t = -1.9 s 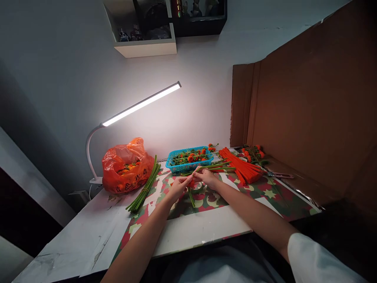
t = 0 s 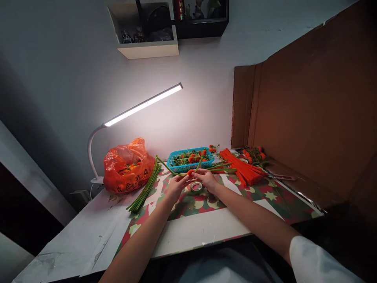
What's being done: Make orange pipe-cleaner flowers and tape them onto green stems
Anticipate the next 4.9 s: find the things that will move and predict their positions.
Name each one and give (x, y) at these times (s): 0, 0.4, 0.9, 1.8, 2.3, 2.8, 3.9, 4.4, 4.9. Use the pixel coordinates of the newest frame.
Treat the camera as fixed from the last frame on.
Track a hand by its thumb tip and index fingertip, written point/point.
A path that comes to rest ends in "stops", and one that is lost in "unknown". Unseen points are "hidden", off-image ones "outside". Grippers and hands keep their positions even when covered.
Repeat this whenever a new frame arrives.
right hand: (191, 174)/(192, 173) (193, 175)/(192, 175) (193, 176)/(192, 177) (191, 176)/(196, 179) (191, 177)/(197, 180) (193, 169)/(194, 171) (192, 173)/(194, 174) stops

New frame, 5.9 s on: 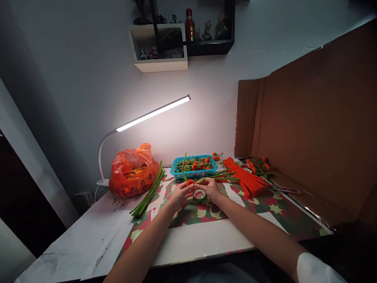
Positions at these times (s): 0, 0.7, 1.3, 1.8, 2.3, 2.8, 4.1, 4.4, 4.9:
left hand: (194, 183)/(194, 183) (188, 177)/(190, 176) (192, 181)/(192, 179) (193, 182)/(193, 180) (195, 183)/(192, 180) (196, 184)/(195, 178) (199, 187)/(197, 193) stops
right hand: (194, 184)/(197, 184) (202, 178)/(204, 175) (198, 181)/(198, 179) (197, 181)/(197, 181) (196, 182)/(196, 183) (195, 185)/(194, 186) (201, 175)/(199, 174) (196, 181)/(196, 186) (198, 178)/(200, 186)

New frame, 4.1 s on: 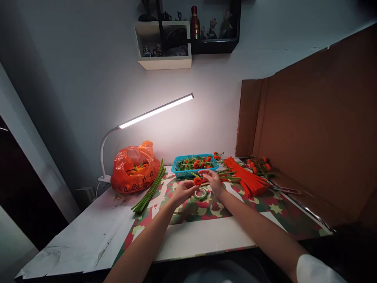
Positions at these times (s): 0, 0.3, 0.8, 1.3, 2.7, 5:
right hand: (202, 174)/(200, 173) (197, 179)/(197, 184) (199, 176)/(201, 185) (200, 177)/(199, 179) (198, 180)/(200, 183) unknown

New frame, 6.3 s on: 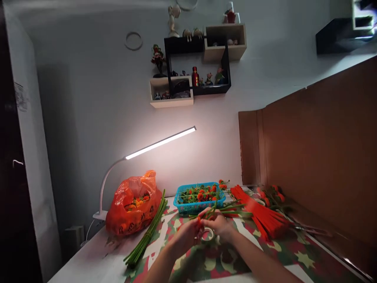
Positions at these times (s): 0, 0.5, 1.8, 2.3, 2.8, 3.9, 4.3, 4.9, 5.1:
orange pipe-cleaner flower with green stem: (199, 222) (218, 208) (199, 215) (197, 220) (202, 218) stops
left hand: (200, 218)/(203, 224) (201, 217)/(204, 217) (202, 219)/(202, 212) (197, 214)/(196, 216) (202, 218)/(203, 217) (199, 216)/(200, 213) (200, 217)/(201, 210) (203, 219)/(203, 211) (202, 218)/(203, 212)
right hand: (200, 221)/(201, 215) (215, 203)/(218, 213) (203, 216)/(202, 218) (199, 228)/(196, 226) (205, 216)/(201, 216) (204, 221)/(202, 222) (200, 221)/(199, 220) (203, 215)/(202, 219) (203, 220)/(205, 222)

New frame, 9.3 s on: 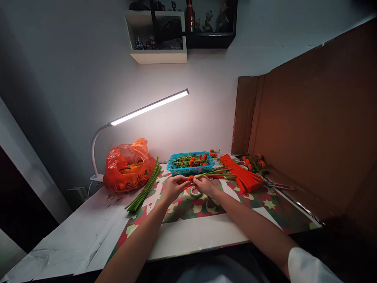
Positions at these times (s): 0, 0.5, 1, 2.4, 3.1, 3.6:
left hand: (192, 182)/(189, 182) (190, 180)/(191, 175) (192, 183)/(193, 179) (192, 182)/(192, 180) (193, 182)/(192, 181) (188, 176)/(189, 191)

